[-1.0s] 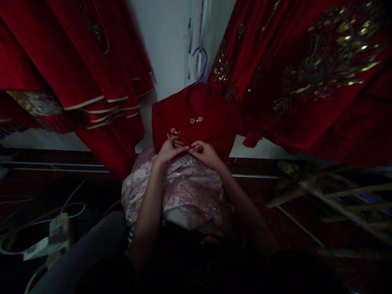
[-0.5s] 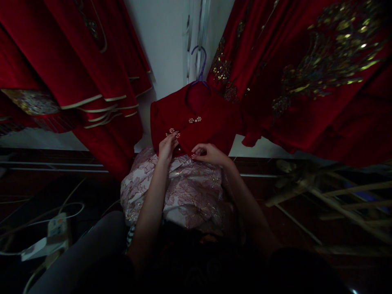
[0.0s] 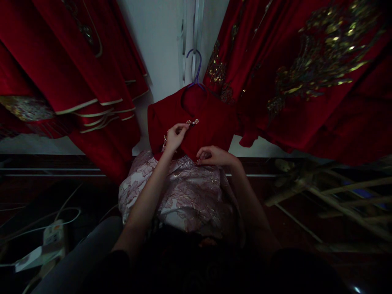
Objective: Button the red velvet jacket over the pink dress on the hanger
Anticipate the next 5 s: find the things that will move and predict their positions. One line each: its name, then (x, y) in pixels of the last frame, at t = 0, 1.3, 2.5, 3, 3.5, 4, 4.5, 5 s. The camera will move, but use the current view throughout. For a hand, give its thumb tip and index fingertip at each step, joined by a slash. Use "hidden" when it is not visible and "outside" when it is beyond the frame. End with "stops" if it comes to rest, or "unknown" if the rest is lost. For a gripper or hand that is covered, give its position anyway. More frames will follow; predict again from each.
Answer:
red velvet jacket: (193, 123) (195, 116) (159, 149) stops
pink brocade dress: (179, 191) (179, 191) (186, 177) (188, 179) (186, 181) (187, 185) (187, 185) (189, 181)
left hand: (187, 126)/(189, 127) (179, 114)/(180, 102) (157, 106)/(159, 103) (158, 108)/(154, 116) (181, 123)/(178, 125) (199, 139)/(197, 138) (192, 138)/(191, 139) (202, 137)/(200, 139)
right hand: (198, 164)/(197, 160) (201, 106)/(211, 109) (226, 101)/(228, 109) (240, 104)/(240, 106) (233, 127)/(233, 128) (238, 127)/(237, 128) (242, 122)/(241, 124) (227, 98)/(227, 101)

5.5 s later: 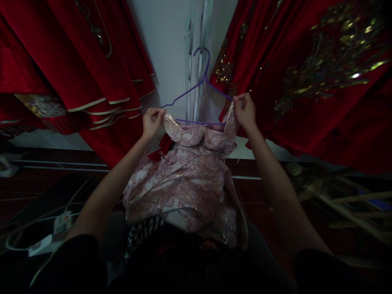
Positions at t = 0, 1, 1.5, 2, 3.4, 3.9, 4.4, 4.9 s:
red velvet jacket: (162, 149) (162, 149) (162, 149) (162, 149) (171, 121) (170, 122) (185, 112) (196, 111)
left hand: (165, 111)/(165, 112) (154, 115)/(155, 116) (158, 109)/(159, 108) (162, 118)/(161, 121) (184, 85)/(181, 87) (181, 85)/(177, 90) (175, 98)/(173, 98) (177, 105)/(176, 103)

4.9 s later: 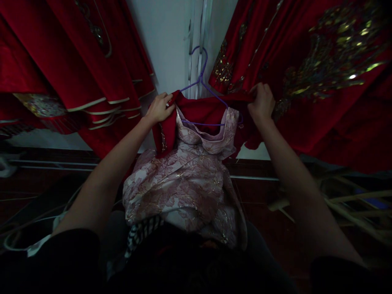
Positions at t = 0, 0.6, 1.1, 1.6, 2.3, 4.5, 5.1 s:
red velvet jacket: (196, 111) (198, 119) (198, 119) (196, 120) (196, 120) hidden (196, 123)
left hand: (177, 105)/(175, 104) (181, 109)/(179, 107) (193, 127)/(194, 122) (190, 133)/(185, 128) (194, 131)/(195, 129) unknown
right hand: (250, 96)/(249, 94) (201, 107)/(205, 109) (194, 114)/(196, 115) (196, 126)/(194, 122) (197, 127)/(195, 121) (210, 140)/(214, 129) (195, 152)/(198, 145)

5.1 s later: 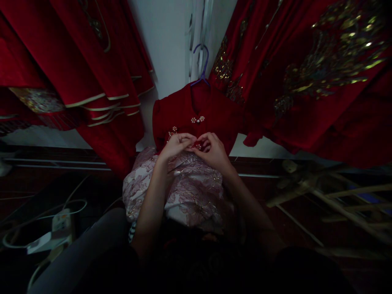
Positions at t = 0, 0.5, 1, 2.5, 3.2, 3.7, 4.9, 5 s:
left hand: (195, 140)/(196, 140) (174, 133)/(170, 131) (177, 135)/(175, 131) (176, 134)/(175, 133) (182, 138)/(182, 140) (197, 145)/(197, 140) (172, 150)/(170, 144) (174, 150)/(171, 145)
right hand: (196, 148)/(199, 141) (195, 147)/(199, 142) (192, 137)/(195, 132) (181, 133)/(180, 132) (199, 148)/(200, 139) (210, 141)/(208, 139) (200, 149)/(203, 142) (199, 149)/(202, 141)

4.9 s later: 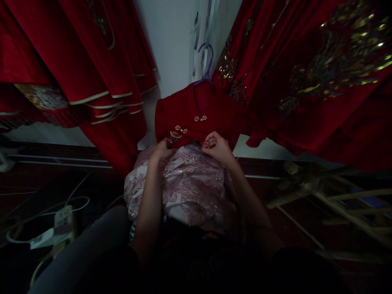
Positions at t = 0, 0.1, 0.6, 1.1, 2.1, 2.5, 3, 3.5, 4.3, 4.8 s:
left hand: (174, 150)/(173, 143) (176, 150)/(174, 145) (183, 146)/(180, 143) (186, 152)/(186, 150) (186, 150)/(185, 148) (187, 150)/(186, 148) (185, 150)/(184, 149) (184, 152)/(184, 150) (180, 150)/(181, 148) (185, 152)/(184, 150)
right hand: (203, 149)/(206, 142) (202, 149)/(205, 141) (199, 146)/(199, 140) (191, 150)/(187, 147) (190, 148)/(188, 147) (189, 149)/(188, 147) (189, 148)/(188, 147) (188, 150)/(188, 148) (195, 144)/(194, 142) (193, 147)/(191, 144)

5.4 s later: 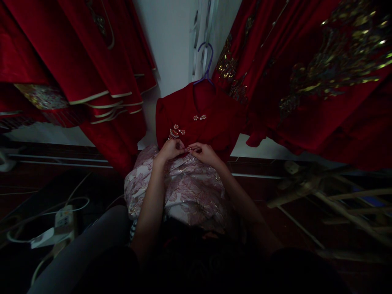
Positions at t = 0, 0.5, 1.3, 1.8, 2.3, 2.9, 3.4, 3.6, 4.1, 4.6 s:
red velvet jacket: (199, 118) (199, 118) (200, 119) (199, 119) (199, 118) (203, 119) (201, 122) (201, 122) (199, 105) (200, 111)
left hand: (187, 151)/(184, 149) (192, 149)/(189, 147) (178, 131)/(179, 131) (181, 130)/(182, 132) (185, 129)/(186, 131) (205, 121)/(202, 119) (205, 120)/(207, 120) (200, 112)/(203, 105) (161, 100)/(163, 90) (158, 98)/(158, 102)
right hand: (191, 152)/(188, 148) (190, 154)/(190, 147) (196, 156)/(196, 151) (196, 157)/(195, 152) (197, 159)/(196, 155) (206, 161)/(207, 155) (208, 114)/(209, 105) (201, 101)/(206, 97) (233, 98)/(230, 103) unknown

